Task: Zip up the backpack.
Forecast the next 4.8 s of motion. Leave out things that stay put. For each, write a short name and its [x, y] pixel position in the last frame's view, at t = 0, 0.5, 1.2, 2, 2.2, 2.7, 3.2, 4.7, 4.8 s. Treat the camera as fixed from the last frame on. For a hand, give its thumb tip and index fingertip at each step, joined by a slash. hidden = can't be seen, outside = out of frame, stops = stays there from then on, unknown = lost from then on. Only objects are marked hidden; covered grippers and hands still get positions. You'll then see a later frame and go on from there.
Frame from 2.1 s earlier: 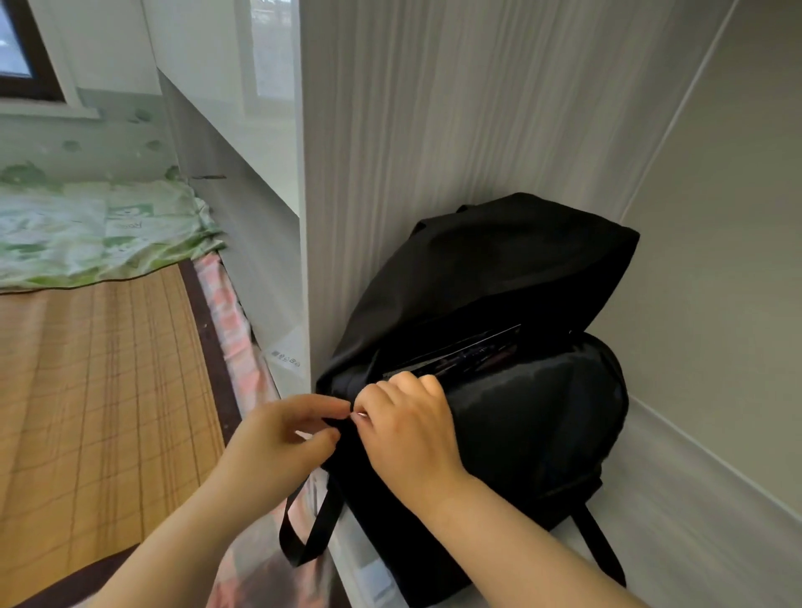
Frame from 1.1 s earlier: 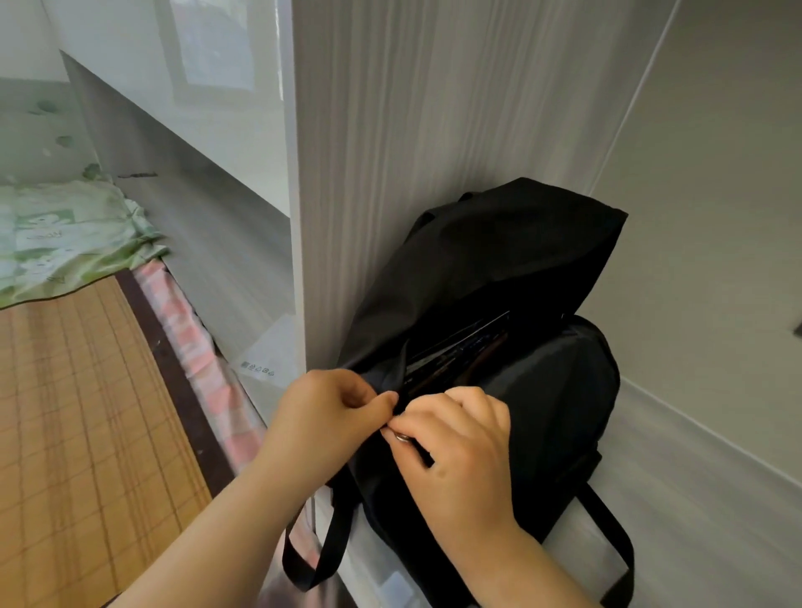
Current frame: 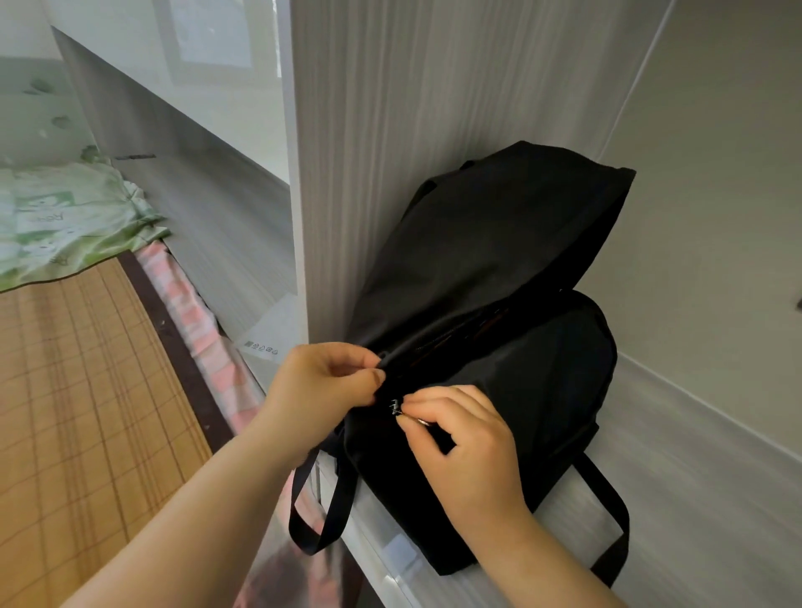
black backpack: [480, 341] [477, 339] [469, 338] [473, 327] [474, 335] [477, 337] [466, 334] stops
left hand: [379, 370]/[390, 373] [407, 373]/[401, 372] [403, 415]/[377, 398] [418, 376]/[415, 384] [408, 361]/[413, 376] [411, 358]/[412, 377] [418, 389]/[377, 401] [412, 368]/[359, 390] [409, 375]/[360, 392]
right hand: [401, 408]/[395, 406] [395, 402]/[389, 399] [398, 353]/[407, 363] [413, 360]/[418, 373] [406, 381]/[413, 394] [423, 342]/[432, 358] [414, 325]/[423, 338] [385, 374]/[404, 346] [395, 347]/[400, 331]

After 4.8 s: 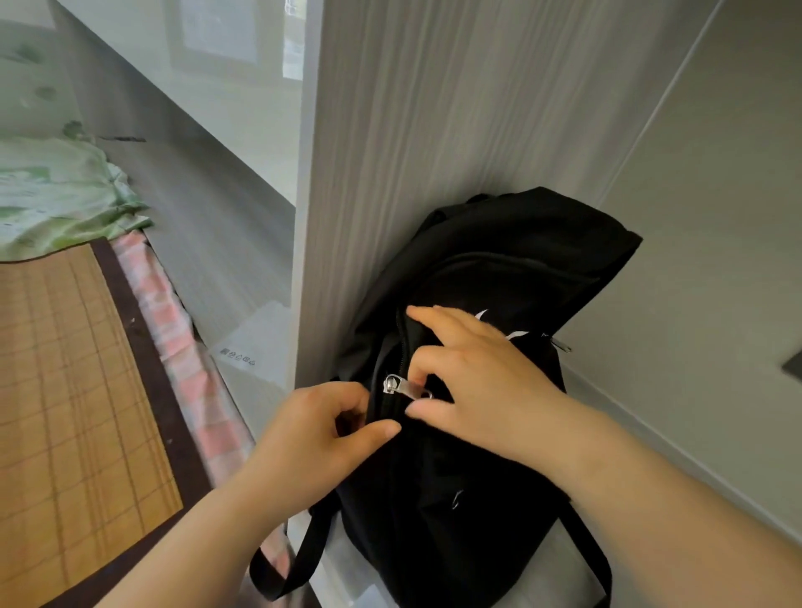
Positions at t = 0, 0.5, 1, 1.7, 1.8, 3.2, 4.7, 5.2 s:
black backpack: [470, 382] [467, 394] [459, 404] [490, 383] [492, 381] [473, 358] [576, 376] [547, 358]
left hand: [406, 425]/[353, 444] [403, 445]/[354, 452] [365, 504]/[361, 489] [525, 257]/[506, 257] [512, 261]/[498, 267] [596, 258]/[619, 251] [640, 212]/[627, 226] [609, 165]/[594, 187]
right hand: [395, 394]/[399, 374] [415, 355]/[427, 388] [588, 179]/[601, 215] [608, 175]/[612, 203] [628, 188]/[628, 211] [549, 344]/[563, 340] [605, 310]/[613, 286] [628, 239]/[613, 241]

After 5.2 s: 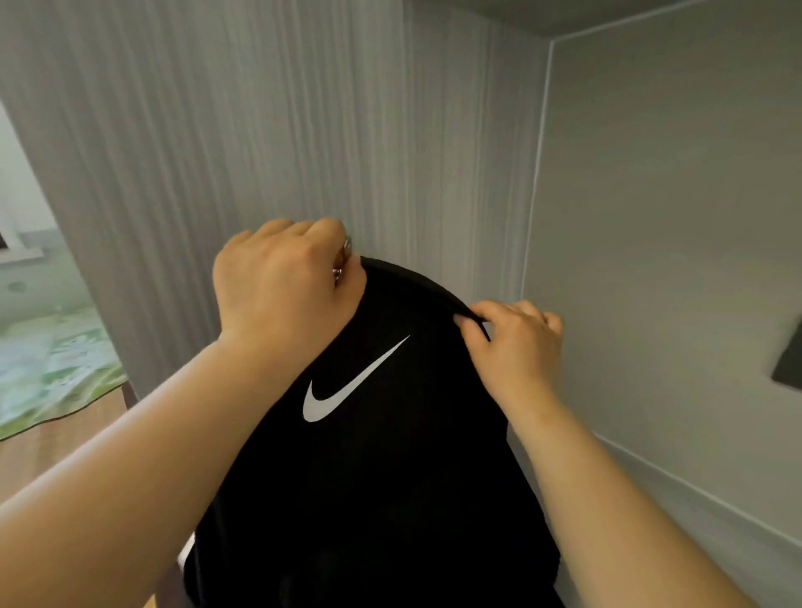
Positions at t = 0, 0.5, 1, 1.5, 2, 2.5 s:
black backpack: [370, 445] [349, 456] [345, 455] [336, 463] [322, 467] [332, 461]
left hand: [347, 260]/[324, 286] [342, 325]/[319, 289] [325, 287]/[331, 281] [340, 300]/[346, 283] [330, 290]/[336, 279] [326, 274]/[333, 254]
right hand: [459, 299]/[461, 301] [473, 307]/[462, 300] [371, 284]/[363, 307] [378, 350]/[358, 372] [355, 314]/[319, 341] [380, 304]/[359, 315]

